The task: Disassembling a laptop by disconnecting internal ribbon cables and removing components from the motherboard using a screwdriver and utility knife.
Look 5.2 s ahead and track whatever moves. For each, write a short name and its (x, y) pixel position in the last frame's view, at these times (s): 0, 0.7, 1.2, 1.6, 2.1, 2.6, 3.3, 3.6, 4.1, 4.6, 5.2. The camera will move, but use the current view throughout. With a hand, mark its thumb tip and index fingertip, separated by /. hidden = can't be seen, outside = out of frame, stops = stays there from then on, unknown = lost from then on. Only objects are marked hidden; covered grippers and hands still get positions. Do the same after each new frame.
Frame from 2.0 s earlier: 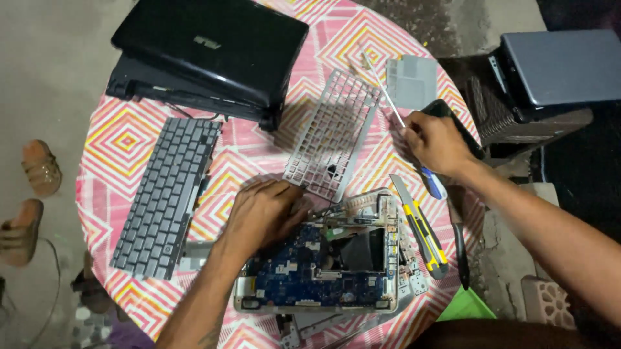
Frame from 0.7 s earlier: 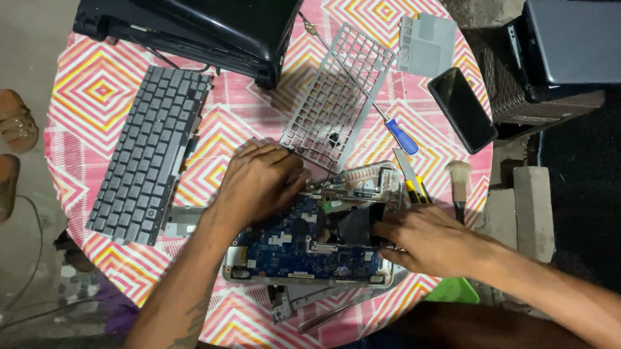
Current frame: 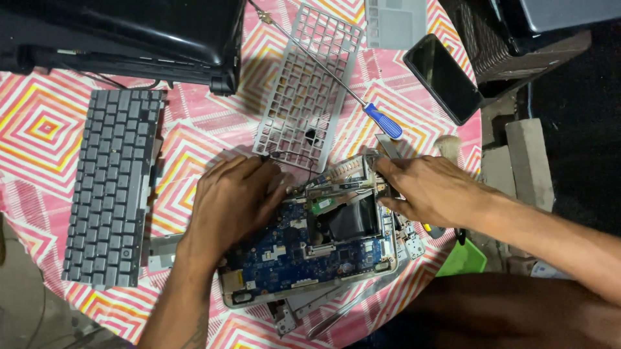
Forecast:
laptop chassis frame with blue motherboard: (306, 239) (304, 234) (312, 228) (317, 222) (418, 220) (400, 210) (405, 228) (408, 234) (395, 217) (387, 203) (374, 199)
left hand: (284, 186)/(274, 180) (302, 210)/(281, 191) (295, 209)/(275, 198) (300, 226)/(289, 175) (360, 213)/(327, 212) (356, 232)/(360, 206) (379, 257)/(370, 248) (389, 262)/(392, 244) (362, 240)/(343, 248) (350, 230)/(345, 243) (363, 236)/(349, 247)
right hand: (387, 201)/(383, 178) (382, 193)/(385, 171) (389, 192)/(389, 150) (404, 178)/(392, 155) (516, 114)/(514, 93) (464, 160)/(500, 188) (445, 196)/(494, 189) (450, 204)/(474, 200) (432, 206)/(493, 213) (437, 207)/(472, 213) (431, 222)/(456, 239)

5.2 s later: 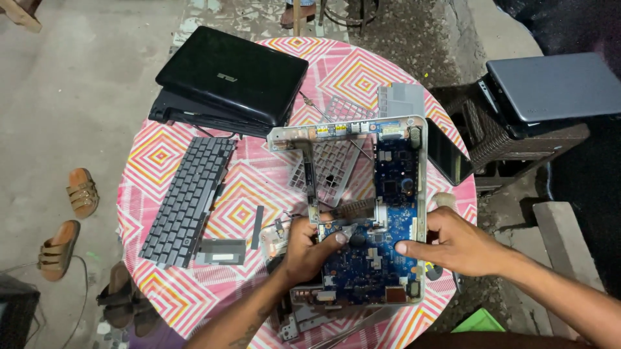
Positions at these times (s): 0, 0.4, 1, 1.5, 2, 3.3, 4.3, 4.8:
long screwdriver with blue and white handle: (344, 136) (344, 136) (344, 136) (344, 136) (344, 136) (344, 136) (375, 138) (422, 183)
laptop chassis frame with blue motherboard: (363, 215) (364, 213) (367, 214) (364, 212) (364, 215) (358, 258) (353, 260) (353, 260)
left hand: (350, 234)/(341, 247) (338, 231)/(334, 246) (343, 227)/(322, 247) (342, 225)/(319, 244) (343, 222)/(319, 238) (327, 231)/(327, 211) (306, 192)/(300, 188) (312, 236)/(308, 212)
right hand: (409, 241)/(430, 258) (400, 245)/(429, 252) (403, 240)/(422, 253) (402, 241)/(426, 249) (401, 244)/(413, 254) (430, 215)/(428, 226) (420, 169)/(424, 178) (495, 196)/(485, 192)

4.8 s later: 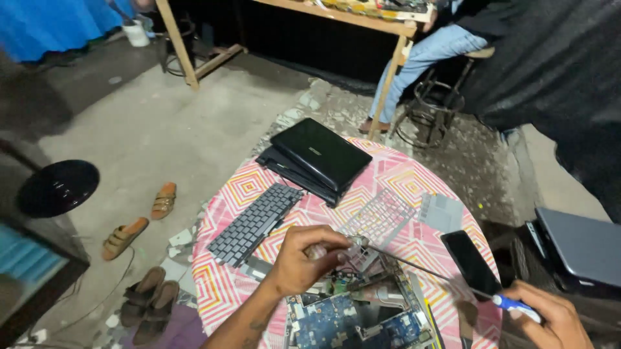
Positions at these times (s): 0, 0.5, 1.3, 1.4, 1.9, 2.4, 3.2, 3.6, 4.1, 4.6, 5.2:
long screwdriver with blue and white handle: (446, 279) (439, 321) (433, 328) (432, 331) (421, 320) (420, 316) (417, 322) (412, 323) (410, 324) (407, 323) (431, 321)
left hand: (348, 257)/(350, 241) (326, 323)/(321, 296) (315, 339)/(315, 317) (315, 338)/(315, 317) (292, 338)/(308, 306) (282, 335)/(304, 303) (307, 324)/(306, 308) (310, 316)/(309, 308) (307, 303)/(309, 310) (309, 304)/(311, 305) (280, 288)/(280, 288)
right hand: (512, 309)/(503, 303) (504, 328)/(497, 325) (494, 331)/(489, 326) (494, 332)/(489, 329) (482, 333)/(475, 316) (479, 335)/(479, 322) (475, 331)/(471, 329) (473, 328)/(469, 338) (470, 333)/(471, 337) (467, 330)/(467, 336) (492, 325)/(484, 310)

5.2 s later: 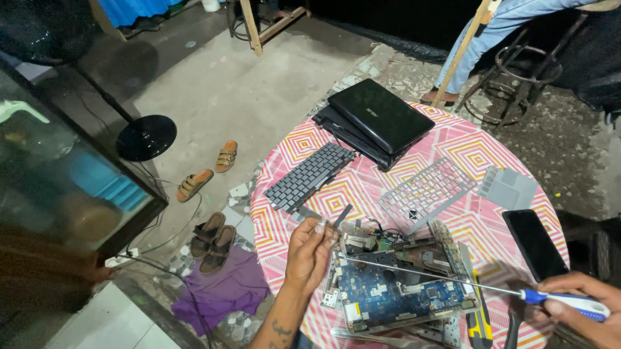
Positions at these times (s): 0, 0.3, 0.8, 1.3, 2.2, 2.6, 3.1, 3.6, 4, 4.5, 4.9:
long screwdriver with blue and white handle: (474, 285) (519, 308) (507, 300) (500, 296) (573, 269) (565, 246) (506, 278) (464, 281) (446, 274) (447, 276) (451, 285)
left hand: (325, 230)/(325, 229) (344, 251)/(340, 246) (365, 261)/(366, 255) (371, 257)/(370, 252) (430, 248)/(431, 242) (402, 226)/(401, 219) (391, 225)/(390, 221) (391, 227)/(387, 225) stops
right hand: (545, 305)/(539, 290) outside/(616, 291) unknown

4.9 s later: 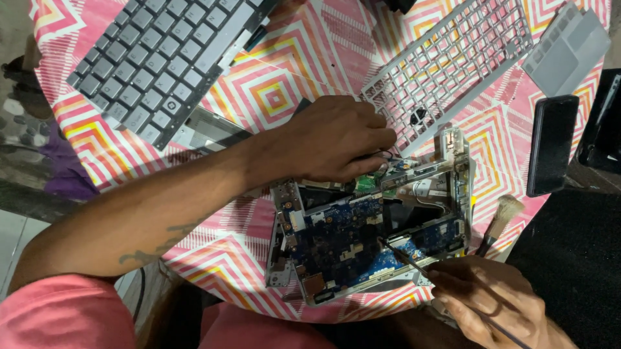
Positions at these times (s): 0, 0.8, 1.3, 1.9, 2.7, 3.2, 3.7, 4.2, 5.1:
long screwdriver with blue and white handle: (500, 328) (560, 320) (519, 299) (494, 288) outside hidden hidden hidden outside
left hand: (385, 162)/(379, 147) outside outside outside outside (380, 312)/(394, 281) (352, 307)/(371, 274) (354, 303)/(372, 275) (335, 302)/(337, 263)
right hand: (452, 306)/(433, 279) (444, 258)/(440, 232) (419, 265)/(413, 262) (408, 269)/(408, 258) unknown

